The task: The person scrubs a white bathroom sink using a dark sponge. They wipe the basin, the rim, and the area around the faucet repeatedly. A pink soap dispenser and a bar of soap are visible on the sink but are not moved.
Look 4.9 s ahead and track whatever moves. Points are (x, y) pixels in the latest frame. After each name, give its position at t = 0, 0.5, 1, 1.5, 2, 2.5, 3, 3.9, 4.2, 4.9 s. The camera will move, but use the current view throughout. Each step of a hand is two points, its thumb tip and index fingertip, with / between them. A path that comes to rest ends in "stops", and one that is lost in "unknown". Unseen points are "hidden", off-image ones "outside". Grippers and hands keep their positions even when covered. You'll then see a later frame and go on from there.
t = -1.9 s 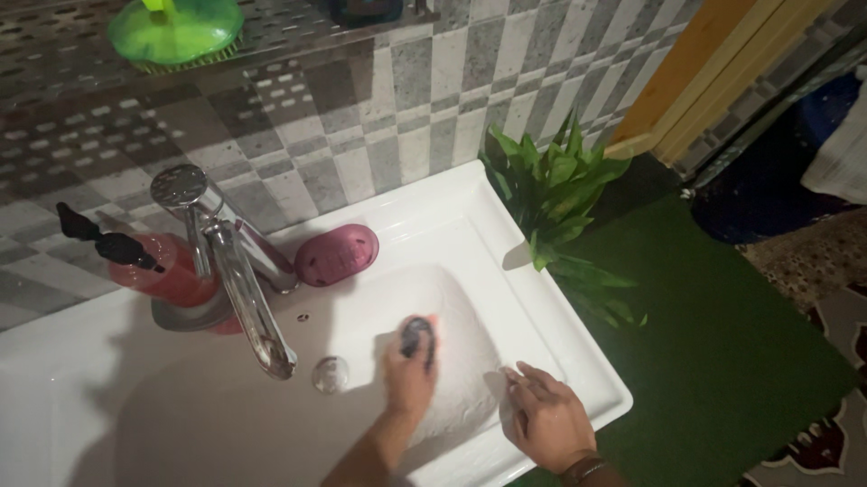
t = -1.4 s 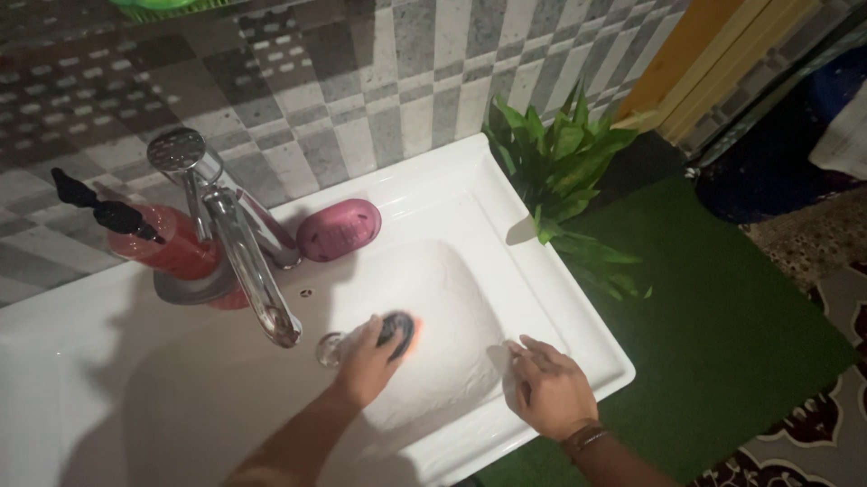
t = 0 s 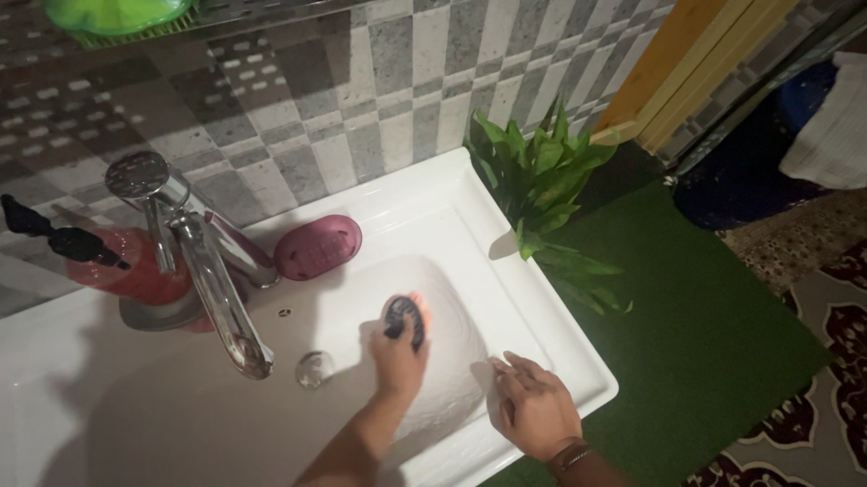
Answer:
dark scrubber with orange underside: (405, 321) (394, 348) (443, 350) (408, 388) (409, 368) (389, 380) (299, 405) (277, 331) (351, 299) (386, 266)
left hand: (429, 344)/(412, 313) (405, 381)/(402, 342) (458, 382)/(446, 343) (422, 403)/(411, 400) (292, 483)/(291, 453) (231, 485)/(222, 440) (210, 445)/(223, 421) (184, 394)/(187, 315) (181, 362)/(200, 313) (183, 381)/(198, 307)
right hand: (507, 397)/(501, 376) (510, 401)/(501, 381) (507, 398)/(501, 377) (449, 394)/(447, 373) (391, 388)/(402, 363) (390, 402)/(379, 374) (268, 430)/(286, 411) (259, 334)/(306, 313) (344, 286)/(374, 277) (367, 259)/(381, 252)

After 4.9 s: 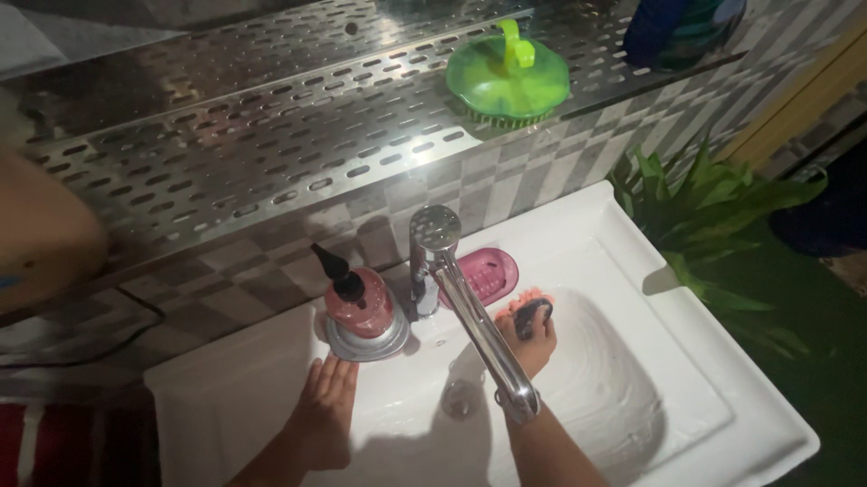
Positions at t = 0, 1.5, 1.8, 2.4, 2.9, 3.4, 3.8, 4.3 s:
dark scrubber with orange underside: (530, 315) (505, 338) (400, 389) (323, 426) (312, 437) (384, 407) (402, 413) outside
left hand: (340, 430)/(352, 355) (339, 437)/(351, 361) (344, 432)/(354, 364) (288, 448)/(284, 405) (306, 464)/(275, 412) stops
right hand: (511, 308)/(521, 301) (483, 332)/(497, 328) (373, 397)/(408, 366) (313, 443)/(328, 405) (310, 435)/(318, 407) (362, 425)/(374, 392) (386, 439)/(391, 407) outside

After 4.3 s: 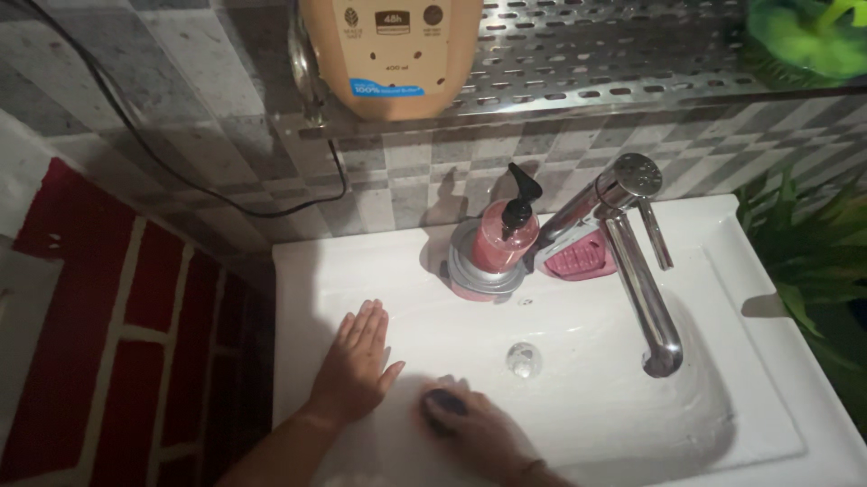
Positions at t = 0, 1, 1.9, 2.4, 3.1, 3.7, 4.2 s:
dark scrubber with orange underside: (443, 407) (461, 433) (546, 461) (666, 444) (643, 352) (630, 327) (649, 370)
left hand: (399, 362)/(382, 313) (406, 452)/(396, 402) (552, 438)/(530, 408) (663, 475)/(665, 432) (646, 379)/(653, 341) (641, 358)/(643, 324) (645, 394)/(675, 376)
right hand: (436, 427)/(426, 397) (446, 458)/(449, 429) (555, 477)/(543, 470) (723, 479)/(715, 453) (724, 486)/(730, 479) outside/(735, 483) outside/(738, 479)

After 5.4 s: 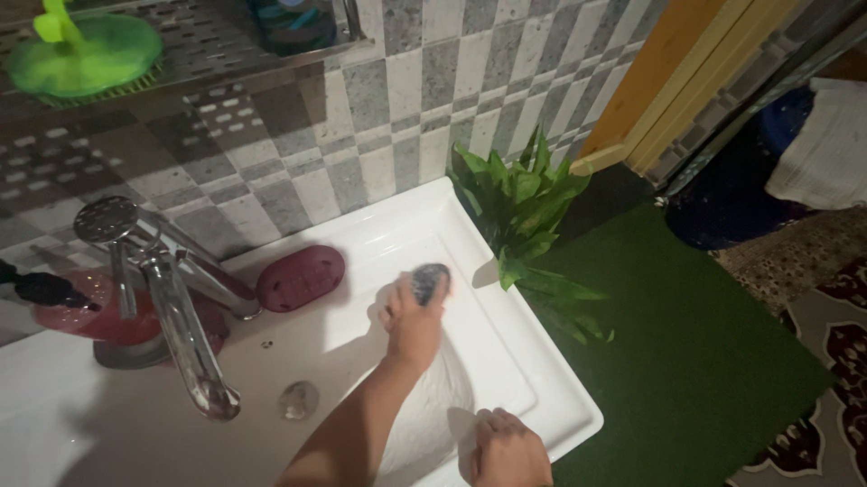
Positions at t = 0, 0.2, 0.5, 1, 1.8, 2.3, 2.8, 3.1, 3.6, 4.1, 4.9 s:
dark scrubber with orange underside: (428, 285) (500, 356) (483, 319) (489, 362) (491, 354) (437, 253) (404, 278) (431, 253) (458, 309) (491, 366) (497, 378)
left hand: (443, 314)/(449, 282) (503, 387)/(520, 362) (478, 346)/(503, 318) (489, 396)/(506, 364) (496, 388)/(510, 364) (455, 272)/(451, 246) (417, 297)/(411, 263) (446, 253)/(430, 240) (465, 336)/(473, 306) (482, 403)/(504, 366) (500, 416)/(512, 380)
right hand: (481, 450)/(483, 433) (479, 449)/(482, 430) (479, 437)/(483, 438) (477, 442)/(481, 440) (477, 436)/(482, 432) (475, 449)/(478, 436) (475, 430)/(473, 432) (475, 446)/(477, 436) stops

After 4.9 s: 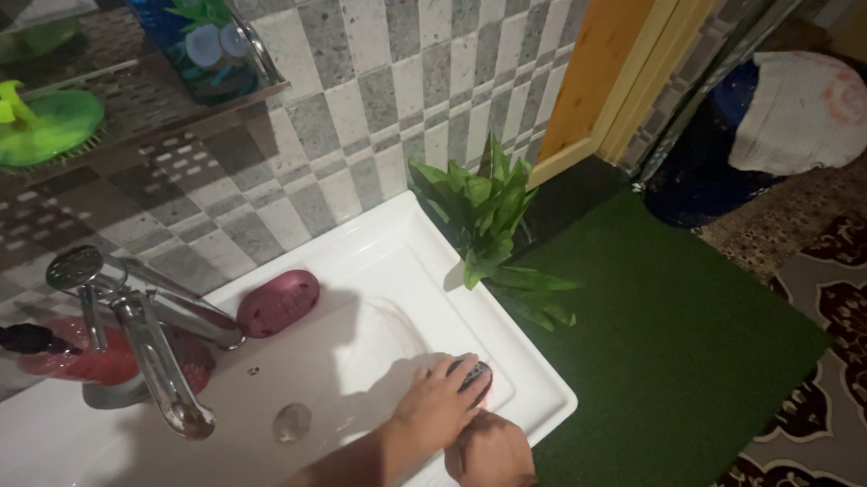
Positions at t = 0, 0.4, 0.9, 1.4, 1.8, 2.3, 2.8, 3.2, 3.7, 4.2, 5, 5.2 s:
dark scrubber with orange underside: (470, 376) (429, 310) (428, 328) (474, 370) (412, 281) (461, 349) (446, 323) (472, 408) (492, 391) (497, 399) (451, 356) (488, 393)
left hand: (476, 412)/(485, 376) (447, 333)/(442, 303) (436, 353)/(441, 319) (480, 401)/(489, 361) (431, 291)/(420, 268) (471, 378)/(474, 339) (461, 351)/(458, 311) (476, 446)/(485, 405) (505, 421)/(501, 381) (507, 435)/(503, 394) (468, 385)/(466, 348) (485, 424)/(496, 384)
right hand: (460, 443)/(465, 438) (460, 447)/(467, 448) (460, 448)/(468, 447) (454, 445)/(458, 441) (463, 447)/(467, 446) (459, 449)/(459, 437) (463, 449)/(471, 449) (523, 399)/(517, 400) (527, 395)/(520, 395) (528, 392)/(527, 406) stops

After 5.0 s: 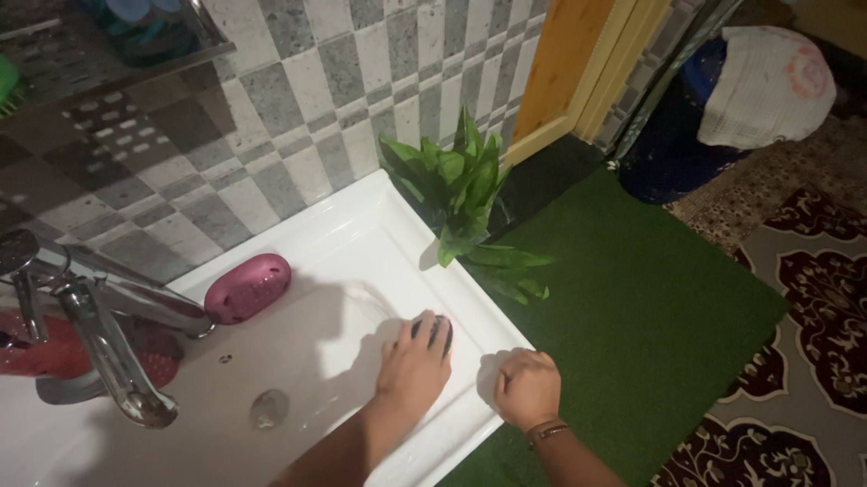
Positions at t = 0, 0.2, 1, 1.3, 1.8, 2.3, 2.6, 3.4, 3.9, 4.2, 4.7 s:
dark scrubber with orange underside: (432, 333) (469, 368) (412, 380) (388, 387) (387, 351) (327, 428) (390, 377) (335, 407) (367, 369) (332, 396) (218, 479)
left hand: (449, 361)/(446, 325) (466, 398)/(477, 359) (392, 354)/(403, 339) (363, 377)/(375, 371) outside outside outside outside outside outside outside
right hand: (502, 370)/(504, 375) (505, 369)/(504, 379) (449, 361)/(447, 346) (401, 357)/(369, 356) (385, 379)/(382, 355) (339, 443)/(335, 417) (375, 406)/(363, 384) (323, 440)/(319, 411) (366, 391)/(362, 378) (341, 421)/(319, 394) outside/(229, 478)

